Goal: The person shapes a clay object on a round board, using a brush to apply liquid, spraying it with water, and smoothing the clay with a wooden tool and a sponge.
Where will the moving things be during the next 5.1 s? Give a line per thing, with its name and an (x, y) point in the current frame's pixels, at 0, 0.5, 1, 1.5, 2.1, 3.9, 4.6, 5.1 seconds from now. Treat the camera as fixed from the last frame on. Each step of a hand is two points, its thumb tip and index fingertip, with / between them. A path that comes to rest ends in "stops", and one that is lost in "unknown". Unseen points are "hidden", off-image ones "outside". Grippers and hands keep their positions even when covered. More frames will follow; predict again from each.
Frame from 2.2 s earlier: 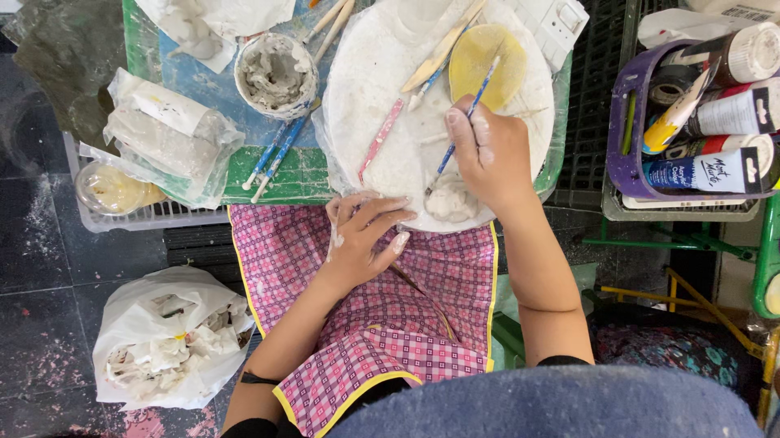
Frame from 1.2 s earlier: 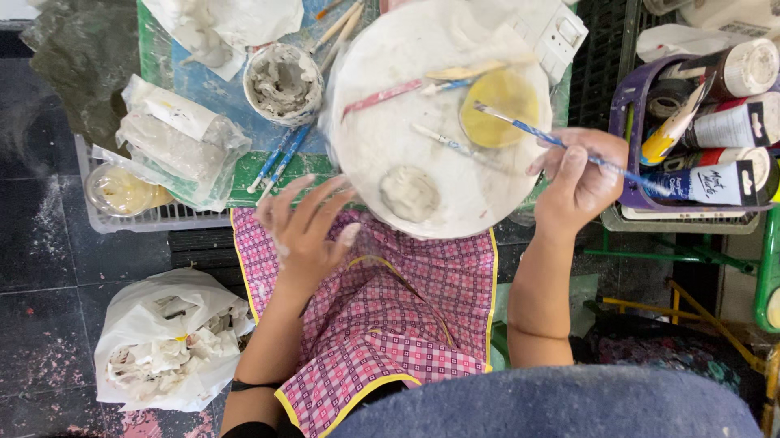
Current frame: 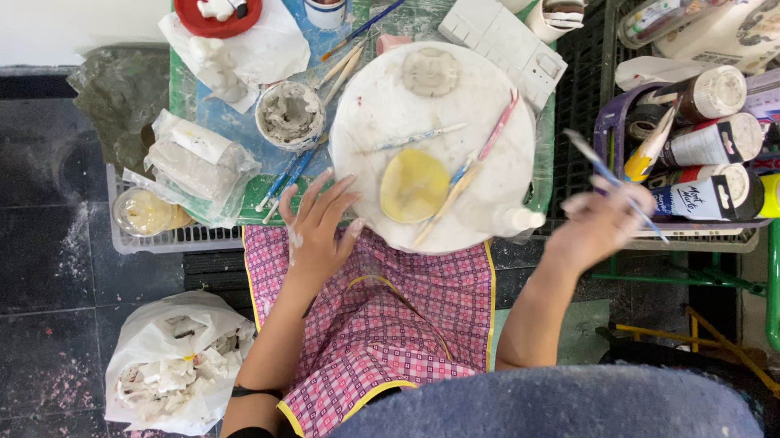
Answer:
blue-handled paintbrush: (617, 185) (505, 135) (524, 132) (568, 162) (514, 193) hidden (510, 192) (539, 201)
left hand: (360, 219)/(355, 196) (355, 216)/(347, 188) (350, 215)/(345, 189) (328, 205)/(322, 180) (339, 215)/(331, 198) (331, 200)/(330, 203) stops
right hand: (635, 187)/(623, 191) (497, 130)/(500, 127) (513, 126)/(516, 123) (573, 158)/(570, 158) (502, 181)/(512, 183) unknown

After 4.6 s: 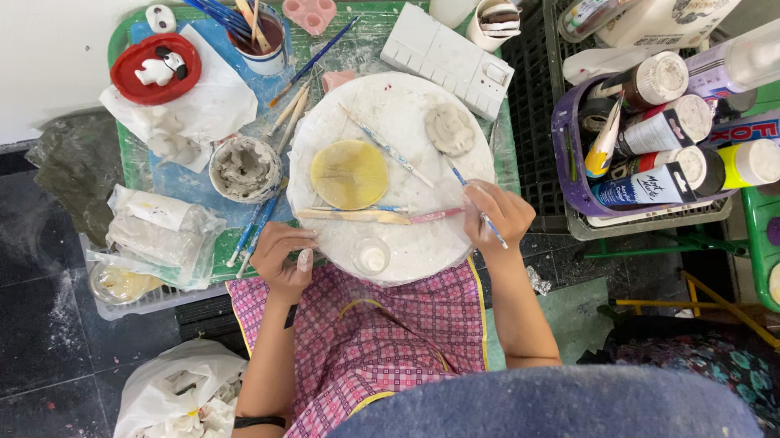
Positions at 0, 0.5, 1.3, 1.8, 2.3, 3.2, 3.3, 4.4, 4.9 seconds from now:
blue-handled paintbrush: (477, 202) (505, 206) (531, 220) (516, 223) (548, 201) (563, 182) (551, 182) (514, 279) (489, 287)
left hand: (311, 242)/(309, 241) (310, 243)/(307, 239) (322, 234)/(302, 223) (321, 228)/(300, 220) (318, 225)/(299, 214) (316, 225)/(298, 212) (316, 223)/(299, 212) (381, 288)/(381, 278) (372, 288)/(365, 279)
right hand: (472, 195)/(470, 189) (499, 197)/(500, 191) (526, 218)/(524, 209) (521, 221)/(517, 213) (552, 200)/(543, 197) (565, 177)/(556, 176) (563, 178)/(553, 178) (515, 269)/(510, 266) (473, 273)/(479, 270)

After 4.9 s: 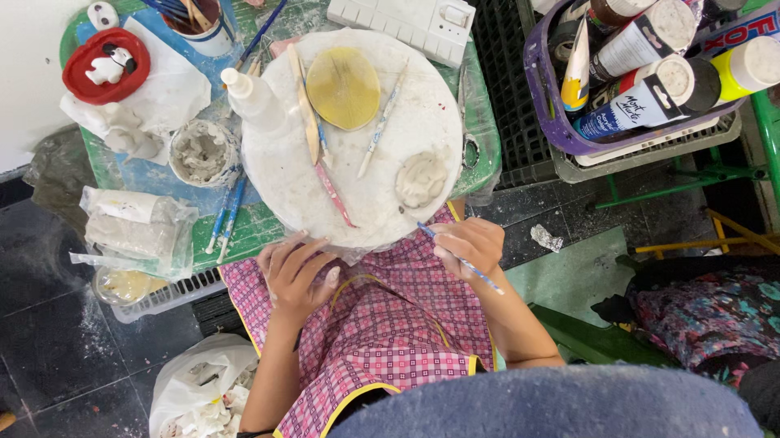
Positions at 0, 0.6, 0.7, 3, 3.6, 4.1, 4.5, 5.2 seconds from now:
blue-handled paintbrush: (452, 251) (462, 218) (474, 221) hidden (389, 184) (380, 185) (384, 181) (404, 190)
left hand: (337, 264)/(329, 257) (356, 275)/(347, 262) (355, 275)/(346, 263) (305, 252)/(279, 240) (317, 252)/(288, 238) stops
right hand: (435, 238)/(440, 234) (448, 204)/(451, 206) (456, 204)/(456, 204) unknown

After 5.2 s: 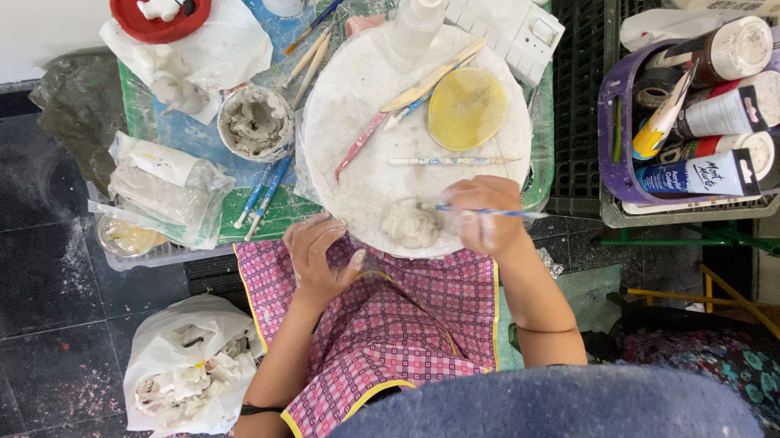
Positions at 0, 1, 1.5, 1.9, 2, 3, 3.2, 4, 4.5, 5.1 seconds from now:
blue-handled paintbrush: (484, 212) (520, 193) hidden hidden hidden (493, 243) (509, 241) hidden hidden (500, 271)
right hand: (460, 204)/(459, 203) (506, 188)/(494, 192) unknown

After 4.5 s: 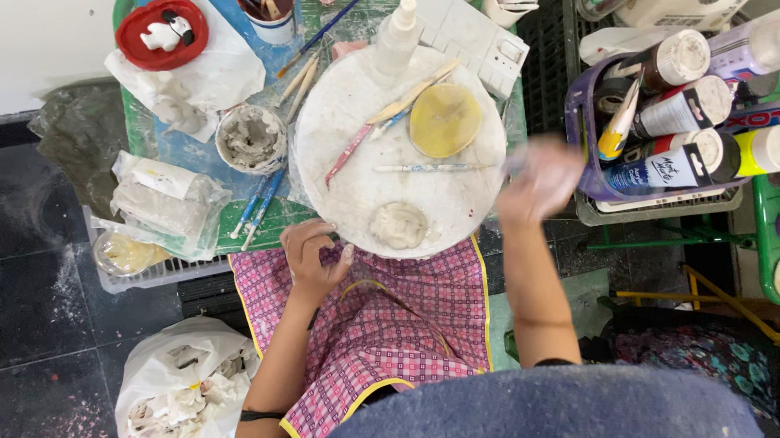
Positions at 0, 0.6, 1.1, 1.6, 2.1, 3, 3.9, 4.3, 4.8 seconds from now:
blue-handled paintbrush: hidden (486, 264) (497, 264) (498, 272) (473, 291) (464, 291) (484, 287) (493, 280) (483, 275)
left hand: (350, 242)/(330, 244) (353, 242)/(334, 245) (354, 243)/(334, 246) (354, 243)/(334, 247) (357, 245)/(337, 248) (360, 245)/(338, 249) (383, 264)/(362, 265) (385, 266)/(366, 265) (402, 281)/(384, 274)
right hand: (558, 140)/(549, 136) (473, 255)/(470, 247) (479, 253)/(480, 244) (483, 265)/(479, 256) (449, 279)/(456, 269) (448, 282)/(455, 269) (463, 272)/(469, 262) (471, 268)/(473, 257) (463, 261)/(470, 253)

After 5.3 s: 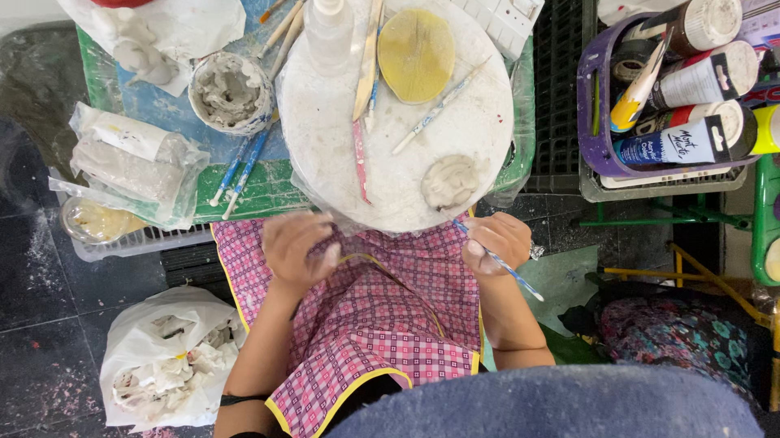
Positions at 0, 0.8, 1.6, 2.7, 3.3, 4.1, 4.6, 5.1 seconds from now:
blue-handled paintbrush: (491, 254) (488, 234) (554, 214) (438, 169) (380, 121) stops
clear spray bottle: (329, 30) (329, 30) (329, 30) (329, 30) (368, 209) (558, 140) (573, 139) (572, 138)
left hand: (338, 240)/(329, 231) (354, 242)/(342, 232) (323, 235)/(313, 224) (319, 218)/(317, 215) (353, 229)/(359, 199) (277, 165)/(271, 147) (270, 162)/(264, 143) (270, 162)/(265, 146)
right hand: (472, 242)/(476, 230) (476, 219)/(480, 214) (545, 208)/(557, 202) (436, 169)/(427, 149) (374, 232)/(378, 148) (529, 144)/(537, 92) (540, 143)/(544, 93) (538, 149)/(541, 99)

